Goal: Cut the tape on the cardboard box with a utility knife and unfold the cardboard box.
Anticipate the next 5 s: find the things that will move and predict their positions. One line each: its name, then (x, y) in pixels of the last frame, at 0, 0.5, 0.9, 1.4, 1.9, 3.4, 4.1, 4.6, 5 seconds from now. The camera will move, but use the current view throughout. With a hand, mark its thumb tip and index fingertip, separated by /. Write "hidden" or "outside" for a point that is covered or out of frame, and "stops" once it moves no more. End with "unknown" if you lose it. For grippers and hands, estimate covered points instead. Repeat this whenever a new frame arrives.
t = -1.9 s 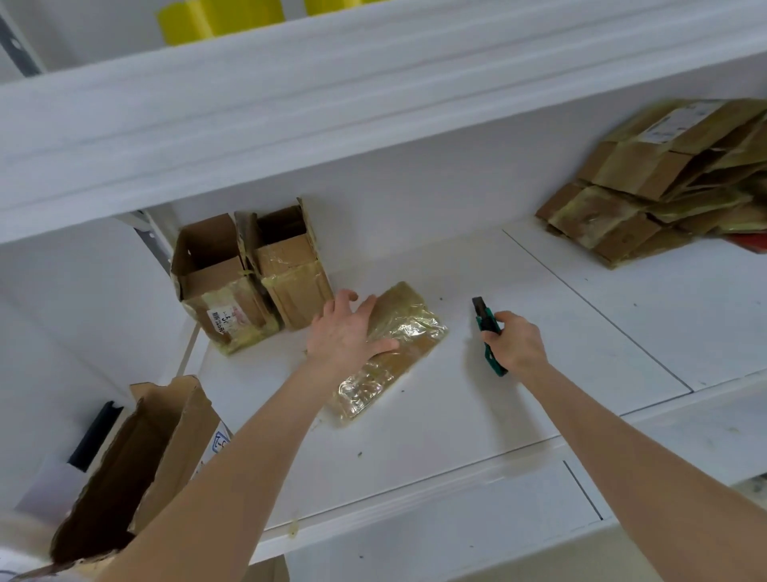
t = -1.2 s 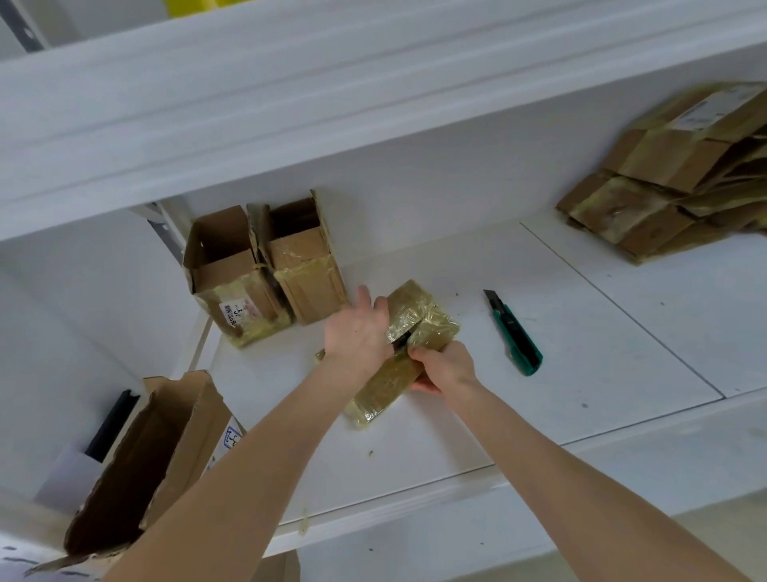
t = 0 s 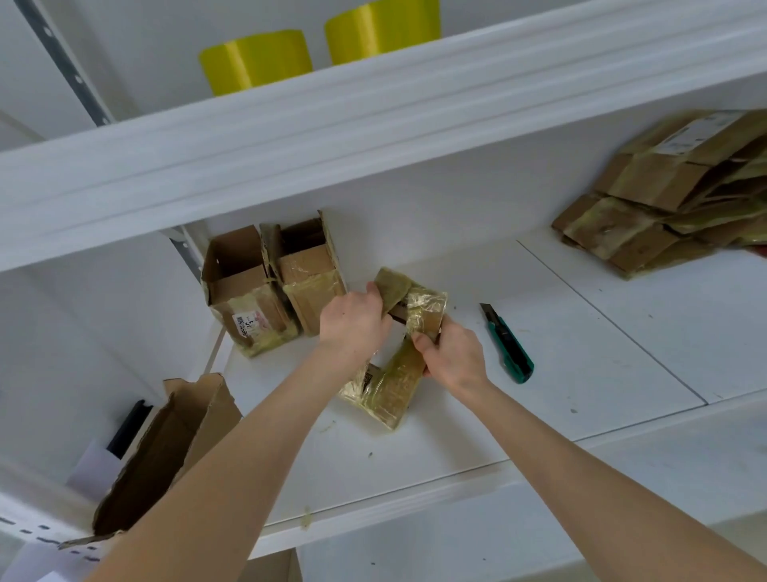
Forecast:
green utility knife: (508, 344) (508, 344) (506, 340) (490, 343) (486, 348) (499, 335) (508, 342) stops
small tape-covered cardboard box with QR codes: (391, 349) (396, 347) (381, 347) (381, 349) (380, 350) (393, 357) (391, 366) (396, 339) (400, 332)
left hand: (382, 305)/(368, 285) (406, 311)/(385, 281) (393, 352)/(394, 293) (394, 358)/(390, 305) (395, 356)/(392, 302) (429, 358)/(389, 300) (374, 325)/(368, 332) (396, 318)/(370, 279) (402, 309)/(375, 262)
right hand: (415, 330)/(426, 333) (422, 330)/(428, 327) (497, 337)/(520, 337) (492, 355)/(485, 346) (487, 360)/(477, 341) (493, 339)/(503, 330) (418, 354)/(424, 351) (421, 327)/(438, 313) (421, 323)/(454, 293)

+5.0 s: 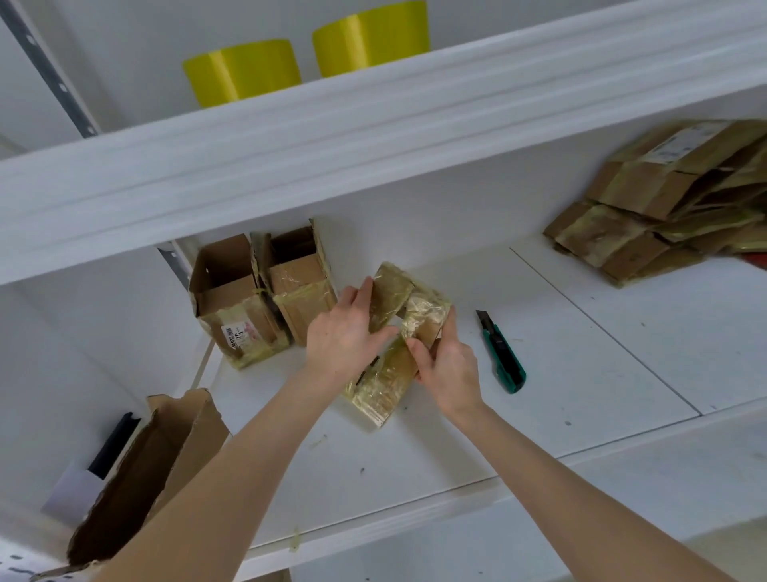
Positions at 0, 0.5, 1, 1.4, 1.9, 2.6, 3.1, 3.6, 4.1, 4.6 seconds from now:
green utility knife: (501, 353) (497, 346) (452, 363) (457, 388) (468, 394) (487, 357) (487, 357) (479, 346) (493, 355) (465, 374)
small tape-covered cardboard box with QR codes: (392, 343) (351, 370) (349, 371) (349, 372) (351, 369) (384, 377) (368, 372) (361, 359) (358, 363) (356, 364)
left hand: (393, 320)/(366, 272) (379, 363)/(366, 313) (384, 364)/(366, 324) (380, 360)/(365, 326) (383, 353)/(361, 322) (383, 351)/(366, 327) (354, 337)/(346, 344) (368, 341)/(358, 298) (366, 365)/(378, 320) (365, 370)/(376, 324)
right hand: (413, 335)/(447, 303) (488, 360)/(512, 353) (456, 377)/(446, 347) (461, 400)/(446, 367) (473, 408)/(461, 373) (389, 362)/(400, 372) (392, 358)/(399, 341) (447, 331)/(454, 337) (496, 357)/(502, 359) (468, 376)/(447, 356)

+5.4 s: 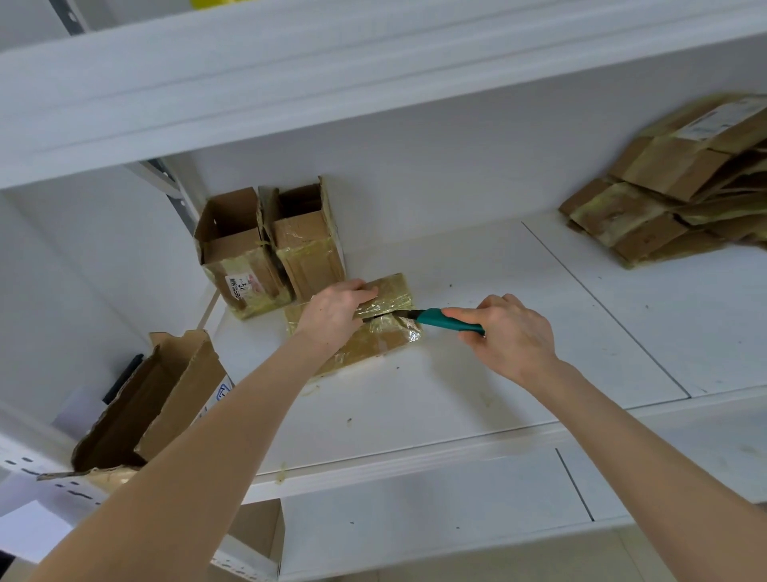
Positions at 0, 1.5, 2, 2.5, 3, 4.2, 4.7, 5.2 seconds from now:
green utility knife: (453, 320) (467, 323) (467, 323) (467, 323) (455, 315) (395, 363) (411, 383) (460, 329)
small tape-covered cardboard box with QR codes: (354, 324) (383, 301) (395, 293) (370, 290) (341, 305) (354, 308) (358, 312) (369, 311)
left hand: (358, 318)/(373, 282) (348, 275)/(355, 275) (371, 268)/(363, 292) (326, 256)/(330, 267) (302, 291)/(304, 287) (314, 309)/(323, 283) (307, 318)/(298, 285) (323, 306)/(320, 287)
right hand: (460, 318)/(440, 296) (397, 305)/(407, 300) (392, 288)/(438, 294) (410, 311)/(407, 307) (467, 325)/(475, 320) (425, 368)/(419, 337) (445, 386)/(435, 357) (479, 343)/(474, 315)

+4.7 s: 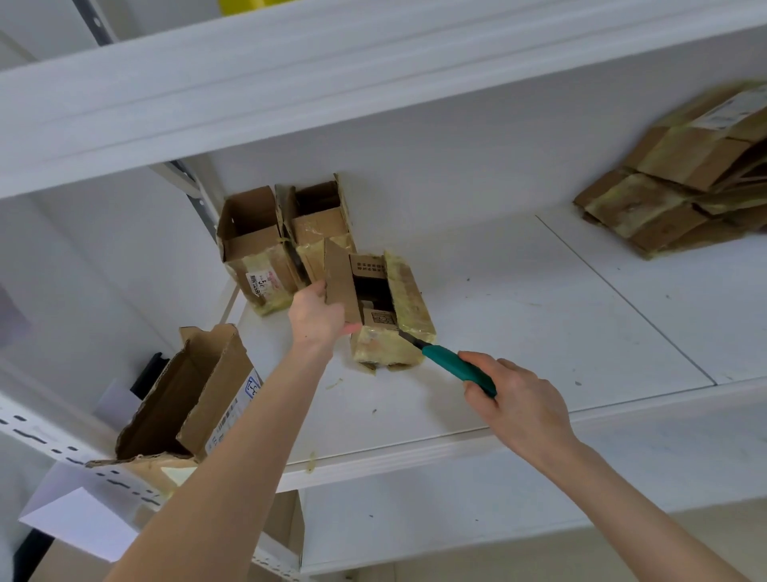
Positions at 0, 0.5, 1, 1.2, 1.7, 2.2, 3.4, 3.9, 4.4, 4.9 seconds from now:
green utility knife: (455, 365) (494, 319) (527, 307) stops
small tape-covered cardboard box with QR codes: (380, 305) (392, 304) (406, 303) (399, 294) (415, 301) (421, 316) (416, 286) (400, 295) (393, 299) (388, 301)
left hand: (331, 312)/(321, 280) (347, 299)/(342, 281) (368, 290)/(370, 299) (350, 280)/(353, 290) (362, 285)/(369, 290) (370, 287)/(381, 284) (327, 265)/(346, 275) (356, 305)/(356, 284) (373, 279)/(328, 267) (363, 304)/(332, 279)
right hand: (471, 375)/(460, 347) (500, 334)/(494, 307) (414, 301)/(429, 318) (427, 311)/(426, 311) (438, 308)/(491, 259) (450, 297)/(480, 268) (482, 270)/(468, 270) (461, 280)/(457, 281) (427, 329)/(446, 266) (414, 306)/(444, 284)

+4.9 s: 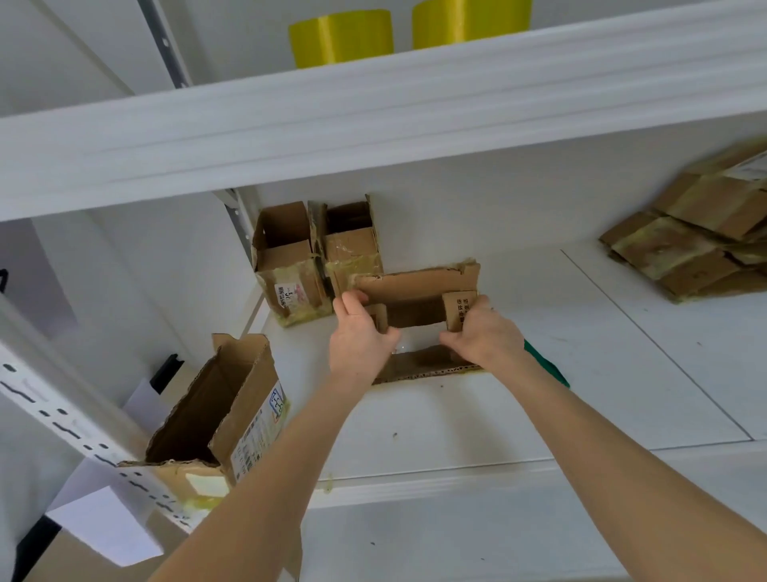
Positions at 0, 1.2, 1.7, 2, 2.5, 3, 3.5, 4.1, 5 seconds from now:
small tape-covered cardboard box with QR codes: (417, 324) (430, 360) (454, 362) (454, 356) (453, 362) (451, 366) (448, 371) (546, 302) outside
left hand: (393, 326)/(364, 298) (356, 336)/(339, 336) (388, 349)/(362, 325) (426, 367)/(422, 340) (434, 373)/(419, 343) (436, 386)/(421, 352) (433, 382)/(418, 351) (408, 311)/(383, 315) (728, 329)/(679, 311)
right hand: (442, 332)/(473, 311) (499, 341)/(502, 355) (436, 372)/(441, 338) (439, 369)/(441, 338) (437, 368)/(441, 338) (442, 384)/(451, 347) (465, 372)/(467, 345) (570, 300)/(580, 279) outside

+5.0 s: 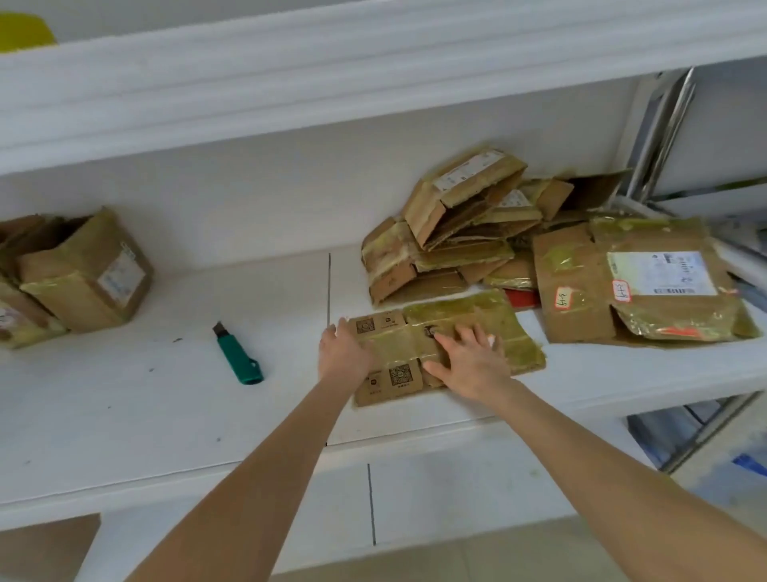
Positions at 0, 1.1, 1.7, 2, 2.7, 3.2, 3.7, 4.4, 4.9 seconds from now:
green utility knife: (237, 355) (237, 355) (237, 355) (237, 355) (237, 355) (235, 354) (111, 372) (62, 349) (73, 368)
small tape-covered cardboard box with QR codes: (439, 348) hidden hidden outside stops
cardboard box with blue-marked white label: outside outside outside (6, 358) (47, 354) (54, 353) (44, 356) (8, 338) (41, 341)
left hand: (365, 338)/(343, 321) outside outside outside (11, 342)/(37, 341) (39, 354)/(44, 335) (3, 369)/outside (25, 365)/(11, 298) (37, 367)/(27, 305)
right hand: (421, 358)/(435, 329) outside/(14, 364) outside (83, 301)/(75, 321) (85, 342)/(85, 350) (221, 365)/(237, 348) (104, 370)/(102, 370) (61, 341)/(50, 340) (65, 365)/(71, 333)

